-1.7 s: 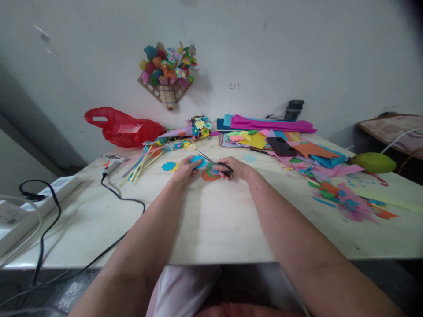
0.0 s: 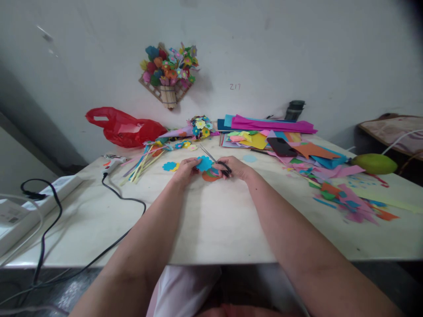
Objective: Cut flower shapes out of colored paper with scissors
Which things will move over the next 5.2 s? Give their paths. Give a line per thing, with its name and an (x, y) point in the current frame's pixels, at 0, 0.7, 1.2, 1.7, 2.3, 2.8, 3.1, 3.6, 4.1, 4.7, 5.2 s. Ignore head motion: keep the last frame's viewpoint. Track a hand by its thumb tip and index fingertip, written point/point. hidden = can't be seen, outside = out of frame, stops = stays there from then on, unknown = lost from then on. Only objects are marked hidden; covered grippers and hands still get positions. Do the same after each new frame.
black-handled scissors: (217, 162) (222, 153) (221, 153) (220, 152) (221, 151) (222, 151) (218, 151) (215, 154) (212, 158) (218, 168) (217, 167)
left hand: (202, 160)/(200, 164) (202, 159)/(204, 162) (202, 158)/(200, 163) (207, 164)/(205, 168) (209, 168)/(209, 171) (207, 164)/(207, 165) (207, 164)/(205, 166) (206, 164)/(205, 164) (205, 163)/(204, 162) stops
right hand: (213, 167)/(218, 170) (216, 156)/(216, 156) (215, 158)/(216, 154) (216, 159)/(217, 152) (216, 158)/(217, 149) (214, 156)/(216, 150) (214, 159)/(214, 150) (211, 162)/(211, 155) (207, 161)/(210, 164) (212, 174)/(215, 172) (212, 173)/(218, 175)

